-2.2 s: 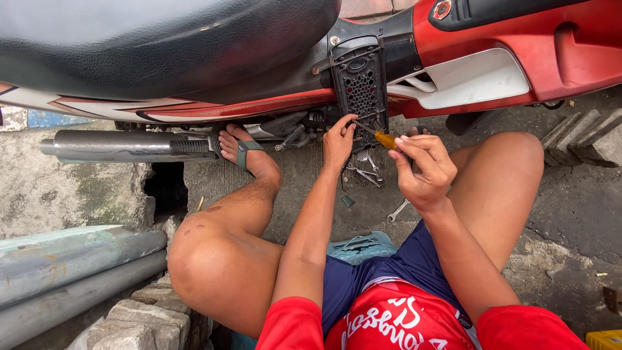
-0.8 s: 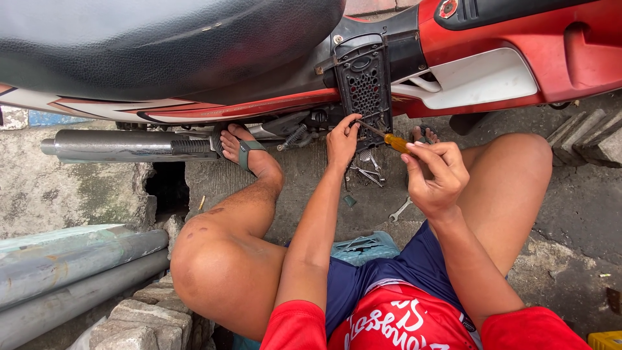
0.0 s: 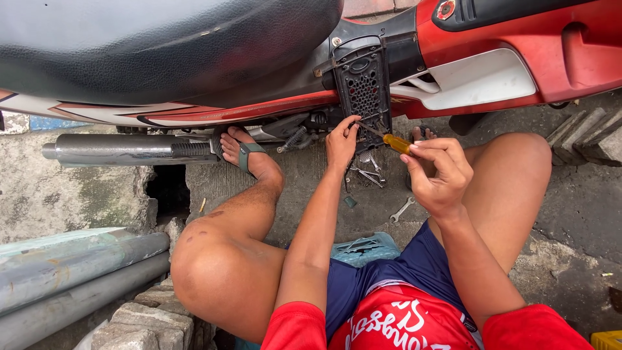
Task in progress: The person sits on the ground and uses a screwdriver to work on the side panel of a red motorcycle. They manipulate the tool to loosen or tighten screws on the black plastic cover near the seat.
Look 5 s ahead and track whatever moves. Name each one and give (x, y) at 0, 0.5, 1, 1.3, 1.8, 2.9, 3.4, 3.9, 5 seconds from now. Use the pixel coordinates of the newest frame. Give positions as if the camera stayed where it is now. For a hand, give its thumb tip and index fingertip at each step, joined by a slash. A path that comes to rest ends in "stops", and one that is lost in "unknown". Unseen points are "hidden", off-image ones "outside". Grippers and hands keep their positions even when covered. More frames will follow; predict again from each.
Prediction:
yellow-handled screwdriver: (387, 139) (384, 145) (390, 158) (399, 153) (394, 157) (381, 158) (381, 162) (383, 164) (376, 163)
left hand: (356, 128)/(360, 119) (359, 135)/(360, 119) (361, 145)/(353, 129) (355, 148)/(347, 134) (353, 136)/(356, 134) (357, 129)/(359, 127) (344, 141)/(344, 134) (353, 151)/(342, 130) (375, 154)/(379, 157)
right hand: (403, 151)/(412, 148) (398, 152)/(400, 150) (399, 162)/(401, 160) (412, 150)/(413, 145) (406, 167)/(408, 157) (389, 169)/(392, 158) (384, 172)/(387, 163) (390, 168)/(386, 158) (376, 178)/(386, 162)

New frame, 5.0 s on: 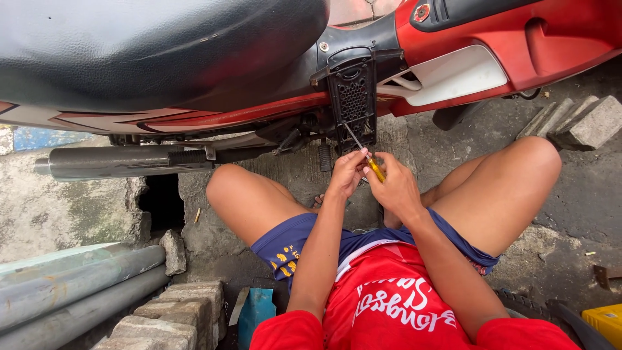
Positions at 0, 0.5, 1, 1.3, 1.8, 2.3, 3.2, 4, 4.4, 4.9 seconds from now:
right hand: (369, 170)/(377, 155) (377, 179)/(389, 182) (378, 179)/(391, 175) (372, 179)/(389, 169) (382, 173)/(383, 167) (372, 174)/(378, 158) (379, 170)/(375, 167) (380, 169)/(379, 158) (380, 168)/(378, 151) (386, 171)/(377, 160)

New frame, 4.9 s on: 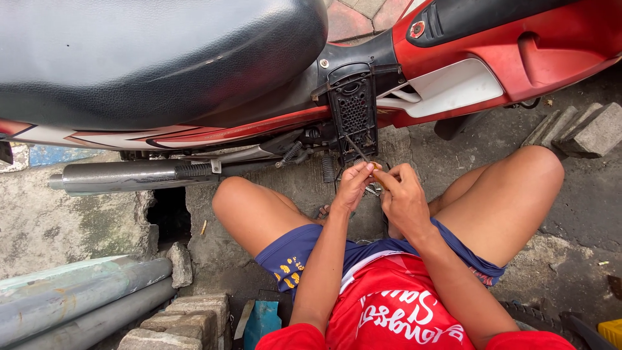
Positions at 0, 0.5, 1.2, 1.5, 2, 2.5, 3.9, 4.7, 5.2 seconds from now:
right hand: (386, 182)/(376, 172) (380, 187)/(377, 175) (380, 187)/(380, 176) (379, 187)/(378, 176) (379, 187)/(378, 176) (379, 186)/(378, 175) (374, 184)/(377, 172) stops

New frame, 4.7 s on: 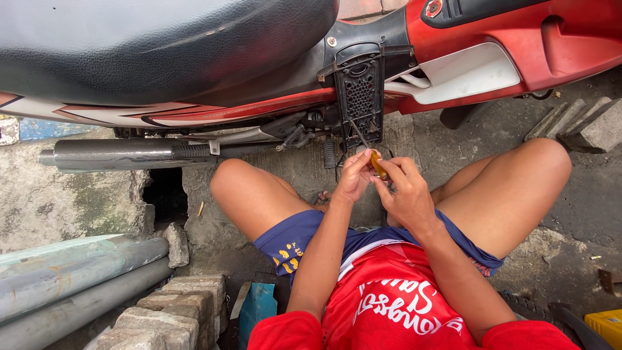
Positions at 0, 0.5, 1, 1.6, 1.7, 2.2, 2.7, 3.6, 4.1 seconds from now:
left hand: (369, 151)/(379, 153) (369, 152)/(381, 150) (369, 151)/(378, 155) (369, 149)/(378, 157) (369, 150)/(377, 158) (370, 150)/(379, 157) (372, 150)/(382, 155) (319, 132)/(311, 125) (309, 137)/(298, 123)

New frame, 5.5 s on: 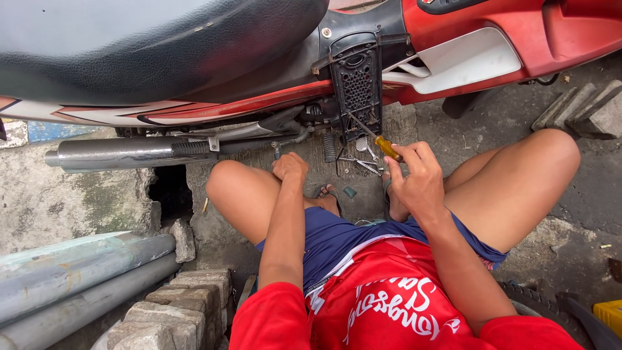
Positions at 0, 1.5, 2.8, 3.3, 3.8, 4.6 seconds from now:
left hand: (298, 160)/(293, 166) (359, 144)/(364, 146) (353, 128)/(353, 127) (347, 121)/(349, 114) stops
right hand: (389, 157)/(393, 148) (382, 158)/(387, 148) (393, 164)/(383, 163) (381, 169)/(382, 157) (393, 164)/(381, 162) (389, 163)/(385, 152)

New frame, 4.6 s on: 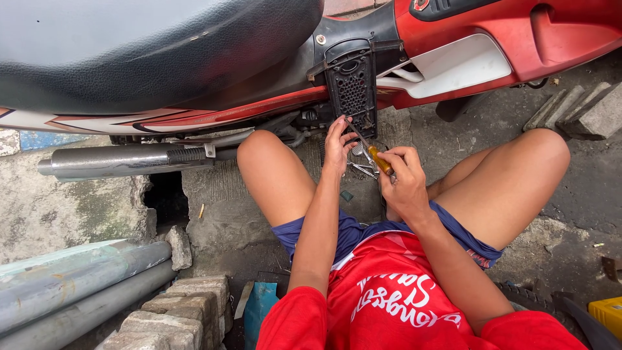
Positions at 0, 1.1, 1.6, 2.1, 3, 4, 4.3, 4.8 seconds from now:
yellow-handled screwdriver: (372, 150) (376, 150) (373, 153) (375, 153) (385, 153) (417, 159) (415, 156) (424, 155)
left hand: (341, 121)/(344, 116) (341, 120)/(345, 115) (341, 121)/(346, 116) (341, 121)/(346, 117) (342, 126)/(349, 124) (357, 165)/(360, 163) (351, 176)/(354, 177) (354, 184)/(357, 178)
right hand: (383, 164)/(379, 153) (391, 164)/(377, 166) (377, 165)/(374, 161) (383, 165)/(374, 160) (394, 163)/(388, 159) (426, 151)/(436, 142) (427, 148)/(435, 141) (438, 149)/(447, 144)

